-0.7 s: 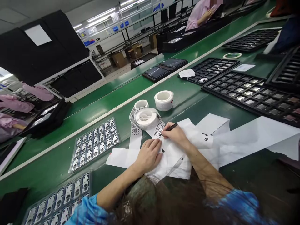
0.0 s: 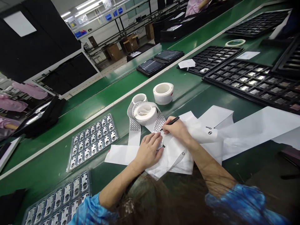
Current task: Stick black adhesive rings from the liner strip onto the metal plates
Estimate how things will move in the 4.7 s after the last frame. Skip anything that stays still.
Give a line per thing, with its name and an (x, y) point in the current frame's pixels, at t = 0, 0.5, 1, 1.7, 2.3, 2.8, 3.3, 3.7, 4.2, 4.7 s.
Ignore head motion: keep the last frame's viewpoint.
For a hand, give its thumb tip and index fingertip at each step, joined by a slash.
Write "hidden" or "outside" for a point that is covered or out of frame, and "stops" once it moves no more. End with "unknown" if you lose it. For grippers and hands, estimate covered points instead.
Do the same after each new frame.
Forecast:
black tweezers: (171, 122) (171, 122) (171, 122) (171, 122) (172, 122) (177, 178) (156, 198) (143, 211) (142, 210) (138, 211)
black adhesive ring: hidden hidden hidden hidden (160, 129) (150, 168) (138, 194) (130, 212) (129, 212) (127, 210)
left hand: (162, 148)/(163, 137) (161, 147)/(162, 137) (161, 147)/(162, 137) (161, 147)/(162, 137) (162, 148)/(162, 138) (141, 199)/(147, 189) outside/(142, 220) outside/(140, 221) outside outside/(139, 224)
right hand: (161, 126)/(164, 126) (162, 127)/(165, 125) (162, 125)/(165, 126) (161, 125)/(165, 125) (163, 127)/(167, 125) (158, 169)/(167, 174) unknown

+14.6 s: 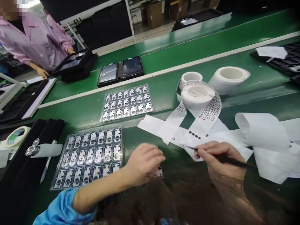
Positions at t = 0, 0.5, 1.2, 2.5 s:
black tweezers: (220, 158) (190, 187) (187, 184) (183, 183)
metal plate: (156, 173) (157, 173) (160, 176) (161, 177)
black adhesive ring: (184, 146) hidden hidden (160, 171)
left hand: (159, 161)/(165, 158) (150, 191)/(159, 188) (153, 192)/(161, 188) (153, 193)/(161, 187)
right hand: (195, 149)/(206, 154) (170, 179)/(175, 185) (169, 179)/(173, 185) (161, 176)/(169, 178)

